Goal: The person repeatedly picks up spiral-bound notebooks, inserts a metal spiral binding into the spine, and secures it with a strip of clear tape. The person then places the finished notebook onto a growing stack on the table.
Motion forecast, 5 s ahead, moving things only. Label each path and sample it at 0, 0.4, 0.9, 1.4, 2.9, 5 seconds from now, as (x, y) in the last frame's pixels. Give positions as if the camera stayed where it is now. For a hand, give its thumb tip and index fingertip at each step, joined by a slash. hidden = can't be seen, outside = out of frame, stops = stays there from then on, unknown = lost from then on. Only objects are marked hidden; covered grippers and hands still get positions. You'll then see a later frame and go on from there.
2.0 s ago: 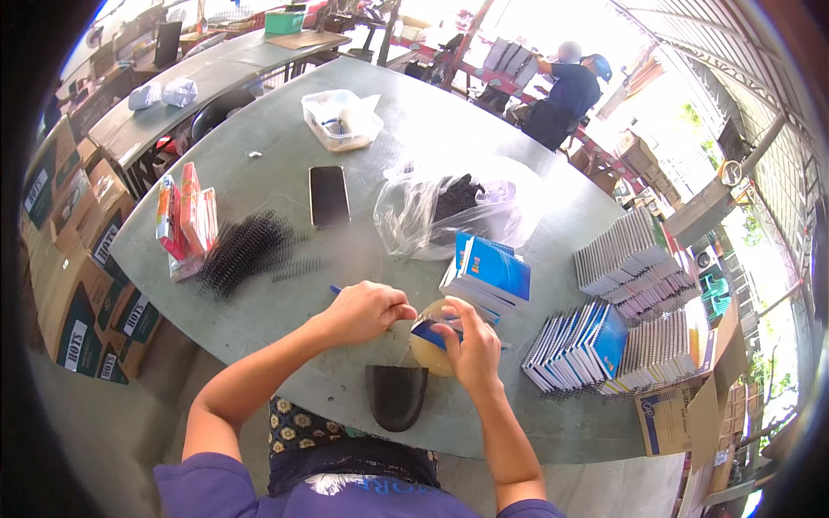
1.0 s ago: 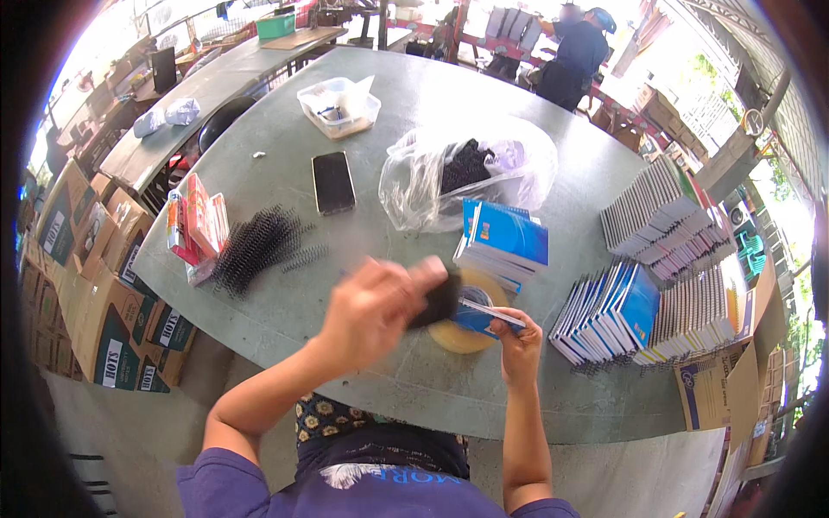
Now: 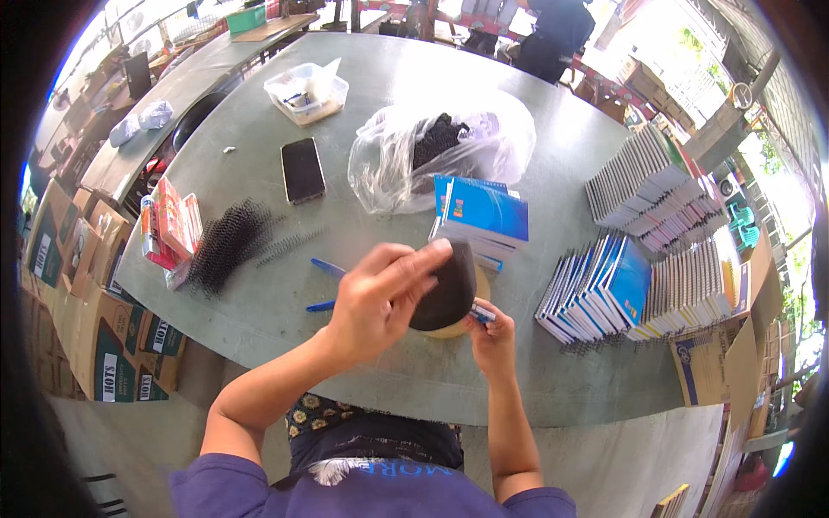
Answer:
blue notebook: (481, 313) (429, 291) (467, 305) (414, 287) (624, 285) (624, 285)
blue notebook: (487, 211) (487, 211) (487, 211) (487, 211) (483, 226) (416, 286)
black rubber sole piece: (443, 287) (413, 372) stops
black spiral coil: (482, 310) (429, 279) (446, 291) (412, 282) (605, 271) hidden
black spiral coil: (290, 245) (290, 245) (290, 245) (290, 245) (290, 245) (398, 276)
left hand: (424, 296)/(460, 270) (437, 342)/(444, 310) (465, 314)/(469, 295) (480, 321)/(489, 310) (445, 247)/(460, 232) (396, 282)/(388, 264)
right hand: (459, 316)/(460, 298) (463, 310)/(462, 293) (470, 315)/(470, 303) (471, 316)/(467, 305) (563, 301)/(564, 282) (422, 283)/(427, 273)

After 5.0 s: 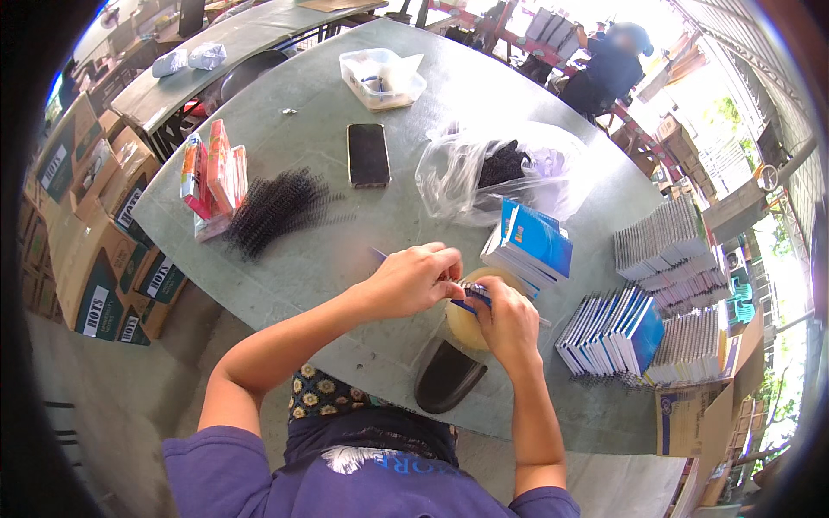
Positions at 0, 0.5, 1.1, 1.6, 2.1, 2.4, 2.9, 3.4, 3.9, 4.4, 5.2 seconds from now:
blue notebook: (475, 298) (475, 310) (480, 303) (474, 299) (468, 300) (467, 300) (471, 303) (469, 297) (501, 297) (485, 300) (480, 296)
black rubber sole piece: (448, 377) (448, 377) (448, 377) (448, 377) (448, 377) (448, 377) (448, 377) (445, 379) (456, 265) (437, 321) (408, 340)
blue-handled cutting pliers: (381, 254) (381, 254) (381, 254) (381, 254) (381, 254) (381, 254) (381, 254) (381, 254) (381, 254) (381, 254) (397, 293)
black spiral coil: (464, 286) (458, 299) (474, 290) (469, 279) (470, 282) (464, 275) (466, 277) (435, 260) (503, 279) (454, 260) (451, 266)
left hand: (459, 291)/(453, 272) (465, 290)/(442, 296) (468, 285)/(456, 281) (463, 287)/(449, 278) (456, 288)/(446, 277) (457, 283)/(457, 266) (470, 292)/(465, 267) (437, 372)/(441, 339) (443, 275)/(455, 233) (430, 312)/(464, 296) (357, 304)/(388, 270)
right hand: (478, 296)/(484, 288) (478, 302)/(485, 293) (479, 298)/(484, 292) (479, 291)/(482, 281) (480, 293)/(482, 286) (478, 291)/(478, 282) (472, 289)/(476, 275) (473, 285)/(480, 276) (506, 299)/(505, 290) (492, 301)/(490, 293) (473, 287)/(483, 276)

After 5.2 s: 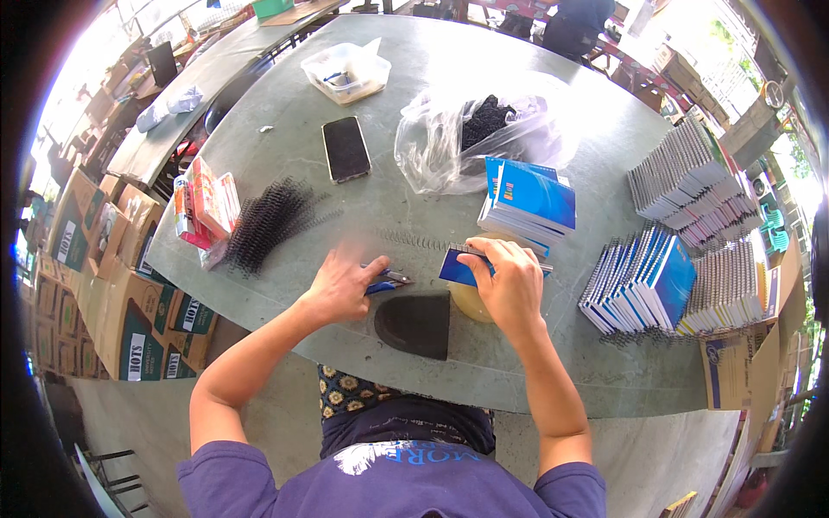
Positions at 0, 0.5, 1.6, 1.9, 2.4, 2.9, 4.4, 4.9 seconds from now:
blue notebook: (469, 267) (463, 268) (501, 288) (510, 293) (514, 292) (492, 277) (517, 290) (522, 295)
black rubber sole piece: (414, 325) (414, 325) (461, 300) (461, 289) (474, 282) (465, 346) (488, 297) (500, 297)
blue-handled cutting pliers: (385, 280) (366, 273) stops
black spiral coil: (421, 241) (421, 249) (454, 262) (501, 278) (487, 264) (472, 250) (471, 261) (434, 248)
left hand: (362, 297)/(385, 257) (398, 296)/(411, 260) (445, 291)/(460, 266) (448, 283)/(461, 258) (463, 282)/(477, 261) (468, 333)/(462, 310) (469, 292)/(491, 258) (478, 291)/(506, 266)
right hand: (465, 258)/(474, 244) (465, 257)/(475, 247) (504, 284)/(508, 278) (510, 282)/(507, 279) (564, 291)/(504, 284) (530, 286)/(519, 276) (536, 283)/(521, 286) (539, 286)/(520, 283)

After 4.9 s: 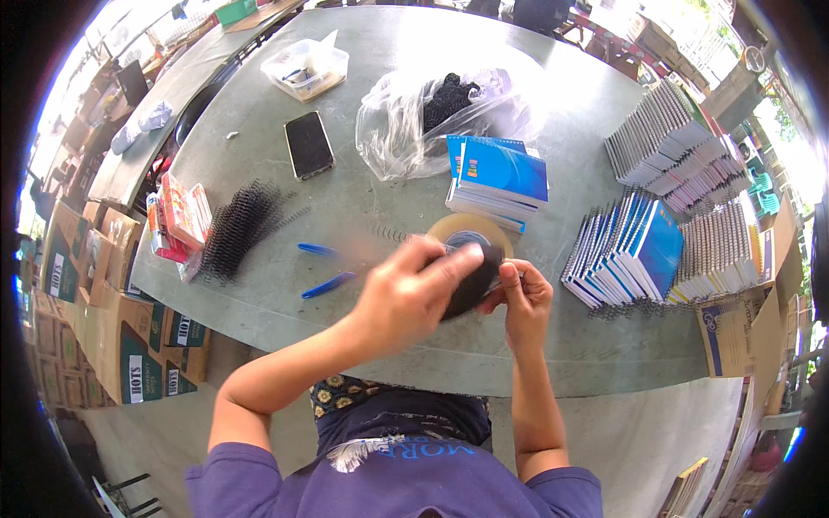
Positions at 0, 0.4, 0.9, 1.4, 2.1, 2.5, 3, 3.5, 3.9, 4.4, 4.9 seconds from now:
blue notebook: (496, 276) (459, 263) (483, 271) (484, 271) (484, 278) (429, 251) (493, 275) (479, 299) (480, 300) (483, 299) (724, 221)
black rubber sole piece: (469, 281) (455, 311) (425, 338) stops
black spiral coil: (399, 236) (441, 246) (491, 264) (494, 261) (495, 265) (434, 234) (499, 268) (498, 274) (481, 270) (481, 273) (713, 212)
left hand: (444, 277)/(469, 248) (446, 308)/(457, 277) (467, 268)/(470, 239) (472, 273)/(474, 243) (487, 270)/(484, 256) (505, 292)/(510, 274) (481, 279)/(505, 251) (498, 281)/(508, 264) (499, 284)/(509, 266) (486, 289)/(501, 270) (482, 252)/(484, 218)
right hand: (513, 265)/(493, 264) (519, 267)/(496, 262) (490, 273)/(491, 261) (498, 273)/(497, 254) (506, 276)/(505, 265) (505, 281)/(505, 275) (509, 276)/(512, 268) (506, 287)/(509, 276) (503, 286)/(508, 278) (499, 289)/(503, 278) (688, 275)/(695, 258)

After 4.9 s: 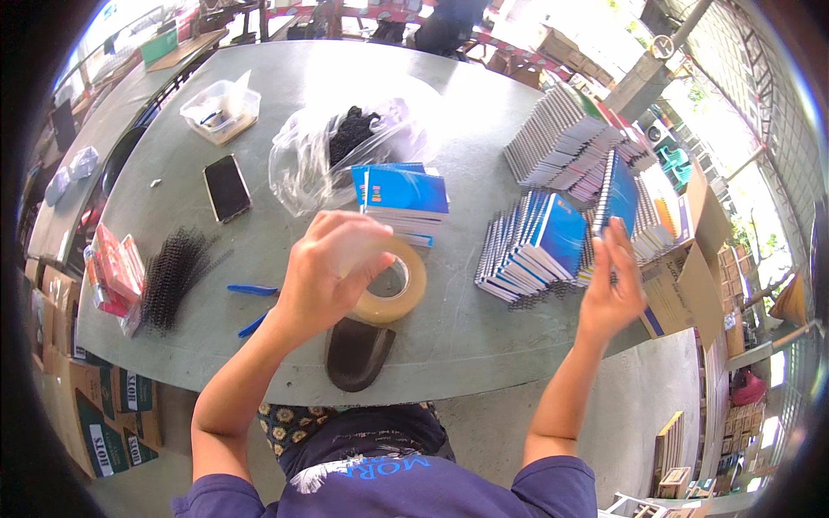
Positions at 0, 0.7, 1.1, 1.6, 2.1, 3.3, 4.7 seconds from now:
blue notebook: (618, 197) (565, 225) (561, 233) stops
blue notebook: (405, 190) (405, 190) (408, 195) (363, 279) (363, 273) (355, 290) (396, 293)
black rubber sole piece: (358, 355) (358, 355) (358, 355) (358, 355) (358, 355) (358, 355) (349, 280)
black spiral coil: (605, 192) (544, 218) (540, 225) stops
black spiral coil: hidden hidden hidden (215, 267) (285, 258) (344, 274) (390, 284)
left hand: (391, 265)/(388, 236) (395, 249)/(399, 240) (383, 226)/(392, 212) (216, 271)/(213, 265) (278, 265)/(278, 253) (335, 284)/(325, 274) (341, 301)/(361, 272)
right hand: (591, 250)/(594, 234) (544, 255)/(544, 244) (510, 266)/(512, 252) (386, 271)/(385, 263) (367, 261)/(367, 253) (353, 285)/(356, 270) (405, 294)/(403, 285)

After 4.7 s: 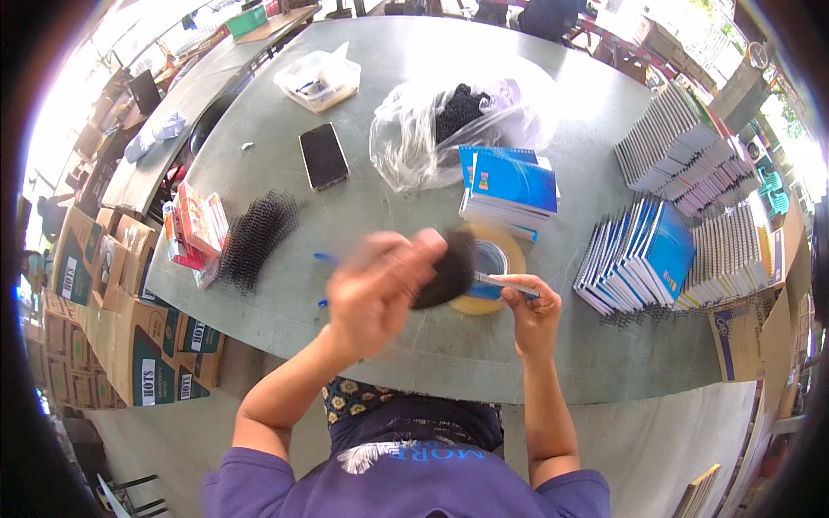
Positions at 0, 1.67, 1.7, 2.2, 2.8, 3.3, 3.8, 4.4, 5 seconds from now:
blue notebook: (490, 287) (515, 298) (515, 298) (477, 284) (525, 276) (689, 241) (657, 248) (660, 240) (673, 245)
black rubber sole piece: (443, 269) (443, 356) stops
black spiral coil: (484, 277) (513, 293) (513, 293) (478, 277) (540, 257) (624, 262) (680, 265) (682, 258) (657, 233)
left hand: (431, 290)/(458, 264) (506, 299)/(494, 287) (506, 299)/(494, 287) (505, 307)/(511, 292) (495, 247)/(496, 195) (674, 279)/(699, 257) (660, 178)/(650, 181) (659, 246)/(652, 210) (485, 211)/(492, 194)
right hand: (499, 290)/(498, 280) (504, 298)/(505, 282) (505, 299)/(506, 282) (512, 303)/(514, 292) (553, 297)/(549, 290) (717, 291)/(701, 268) (675, 255)/(678, 234) (692, 229)/(669, 213) (724, 309)/(716, 279)

